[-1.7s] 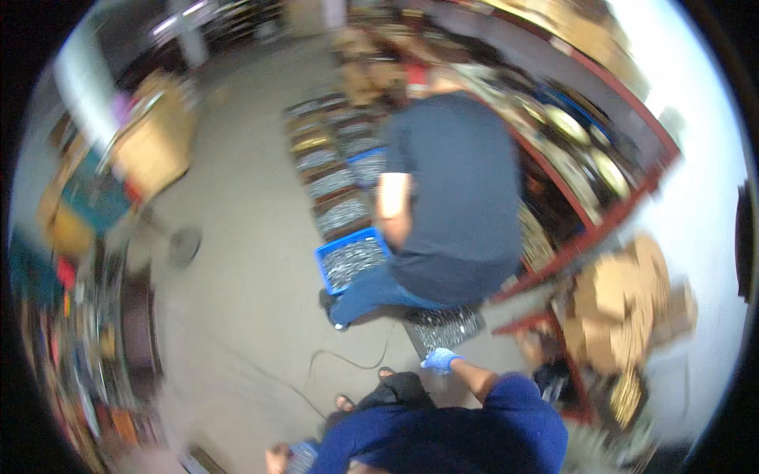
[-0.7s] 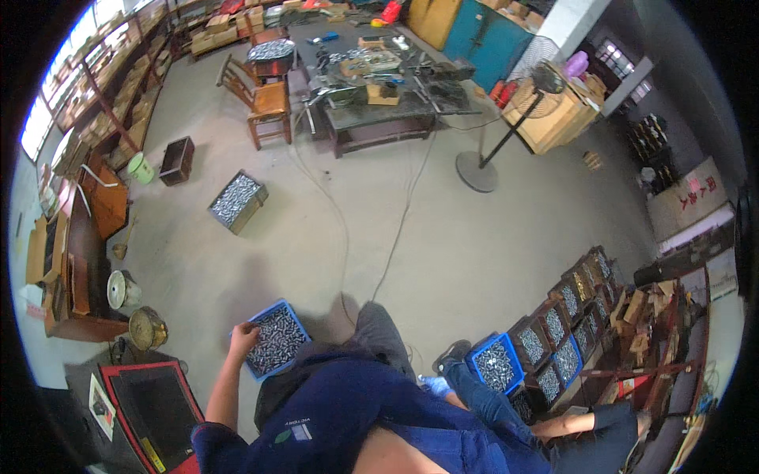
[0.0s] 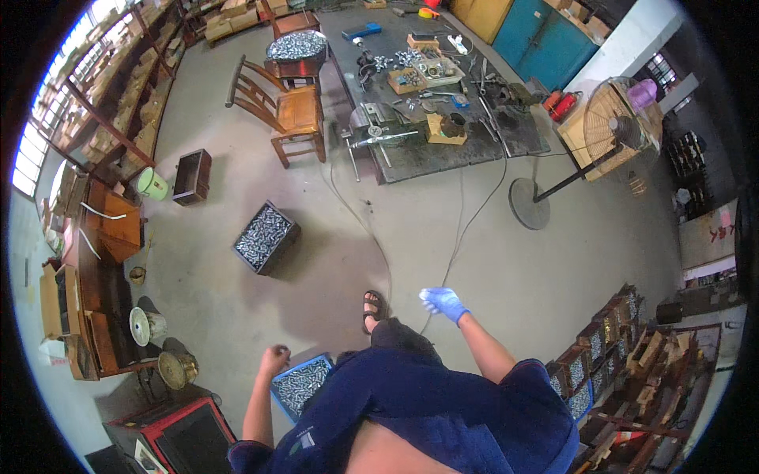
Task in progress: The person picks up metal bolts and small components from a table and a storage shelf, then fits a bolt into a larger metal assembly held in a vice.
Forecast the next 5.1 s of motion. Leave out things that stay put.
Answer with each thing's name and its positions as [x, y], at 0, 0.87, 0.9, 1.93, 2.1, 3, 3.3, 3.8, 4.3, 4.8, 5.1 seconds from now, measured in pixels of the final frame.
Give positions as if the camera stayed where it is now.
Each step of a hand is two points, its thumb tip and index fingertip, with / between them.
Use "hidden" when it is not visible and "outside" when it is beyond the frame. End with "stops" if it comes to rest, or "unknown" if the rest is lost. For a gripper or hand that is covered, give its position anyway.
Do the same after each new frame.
metal air blow gun with hose: hidden [351, 135] [351, 135] hidden hidden [387, 142] [359, 104] [338, 94] [334, 101] [333, 103] [343, 104]
left hand: [289, 353]/[286, 352] [226, 189]/[228, 192] [229, 181]/[231, 184] [318, 90]/[313, 90] [320, 86]/[315, 86] [324, 75]/[322, 77] [332, 74]/[328, 74] [335, 73]/[330, 70] [321, 81]/[316, 77] [321, 88]/[317, 85] [325, 90]/[322, 87]
right hand: [423, 294]/[421, 296] [353, 168]/[354, 170] [353, 166]/[354, 168] [356, 148]/[364, 159] [358, 144]/[364, 154] [384, 142]/[378, 147] [350, 108]/[348, 116] [326, 91]/[325, 104] [321, 100]/[318, 109] [325, 106]/[320, 107] [336, 108]/[331, 109]

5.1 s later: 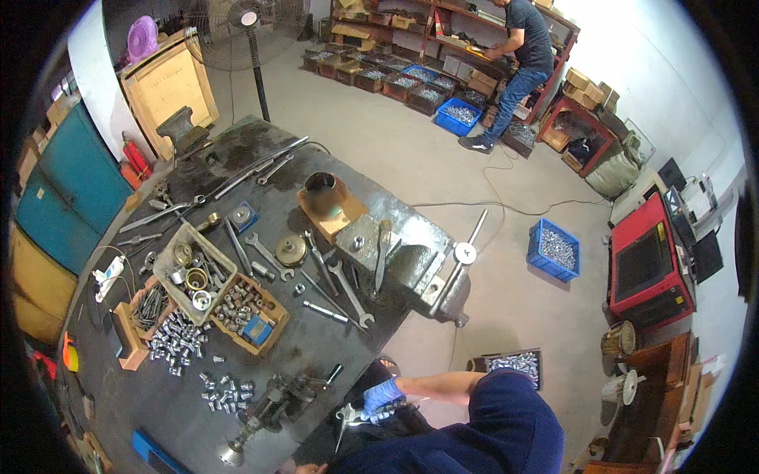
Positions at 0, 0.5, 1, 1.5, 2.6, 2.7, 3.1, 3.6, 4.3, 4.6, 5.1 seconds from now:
metal air blow gun with hose: [349, 416] [338, 423] [342, 428] [339, 426] [329, 433] [329, 432] stops
left hand: [326, 466]/[323, 473] outside unknown
right hand: [366, 418]/[376, 423] [361, 438]/[371, 435] [362, 448]/[363, 435] [358, 445]/[360, 433] [332, 442]/[340, 444] [333, 438]/[339, 442] [330, 433]/[332, 423] [327, 407]/[317, 391] stops

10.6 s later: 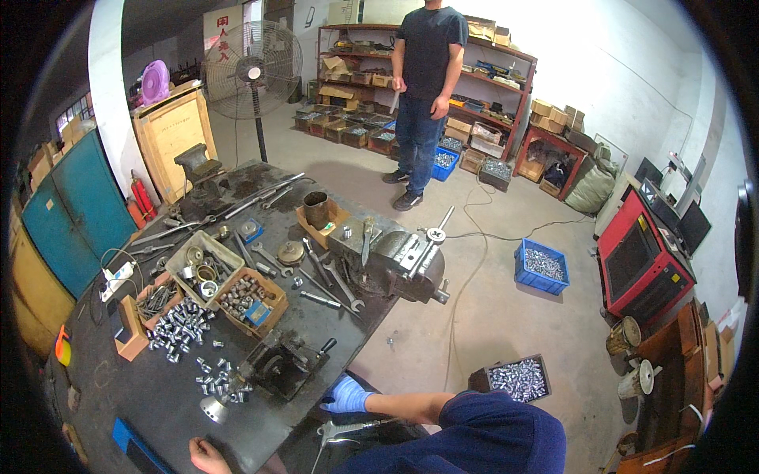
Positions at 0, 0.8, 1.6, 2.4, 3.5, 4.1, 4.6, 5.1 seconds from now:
small silver metal fitting: hidden hidden hidden hidden [204, 376] [204, 404] [200, 410] [200, 414]
left hand: [199, 441]/[200, 440] [207, 438]/[206, 436] [206, 440]/[206, 438] [205, 433]/[203, 434] [211, 391]/[208, 385] [207, 408]/[201, 403] [205, 411]/[198, 407] [203, 416]/[199, 411]

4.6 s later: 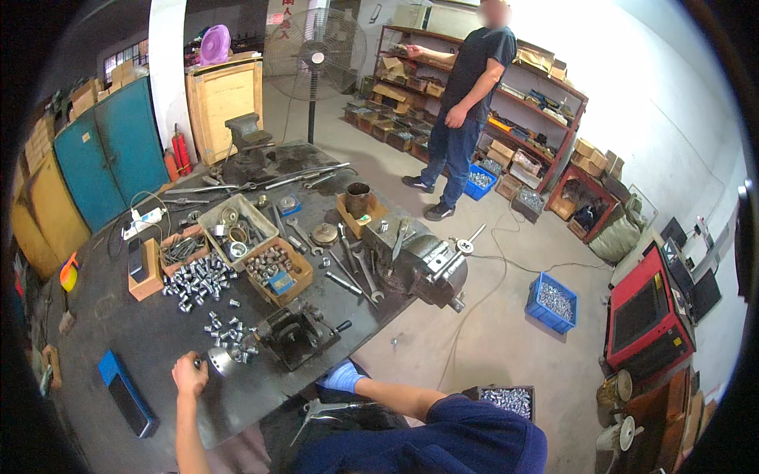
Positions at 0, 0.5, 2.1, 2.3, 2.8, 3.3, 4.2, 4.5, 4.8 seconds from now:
black crank handle of the threading tool: [343, 327] [343, 327] [346, 319] [340, 306] [350, 309] [325, 271] [343, 319] [337, 317] [314, 287]
small silver metal fitting: [198, 363] [197, 367] [214, 375] [218, 363] [216, 364] [221, 362] [217, 367] stops
left hand: [203, 364]/[197, 360] [200, 369]/[197, 364] [212, 376]/[212, 369] [217, 363]/[220, 358] [225, 364]/[222, 355] [225, 362]/[222, 354] [214, 362]/[220, 364] [208, 359]/[225, 370] [206, 355]/[224, 370]
right hand: [314, 376]/[311, 359] [314, 375]/[311, 360] [363, 291]/[348, 295] [358, 278]/[343, 288] [361, 264]/[344, 285] [322, 248]/[316, 258] [342, 289]/[333, 303] [337, 291]/[329, 303] [310, 269]/[305, 279]

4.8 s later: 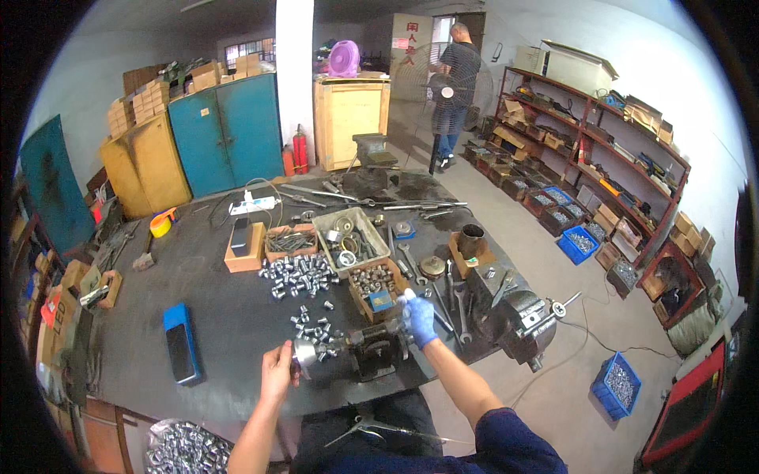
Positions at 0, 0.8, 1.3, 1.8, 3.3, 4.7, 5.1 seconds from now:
black crank handle of the threading tool: [409, 313] [407, 306] [431, 342] [427, 340] [436, 331] [427, 342] [433, 349]
small silver metal fitting: [291, 354] [285, 364] [179, 471] hidden hidden hidden hidden
left hand: [288, 342]/[298, 360] [280, 362]/[282, 360] [186, 470]/[178, 465] [235, 407]/[226, 397] [300, 361]/[299, 350] [298, 346]/[301, 356] [298, 343]/[302, 354]
right hand: [411, 295]/[404, 303] [408, 283]/[405, 292] [461, 316]/[443, 323] [445, 316]/[431, 323] [457, 292]/[437, 305] [440, 318]/[430, 329] [450, 314]/[437, 326]

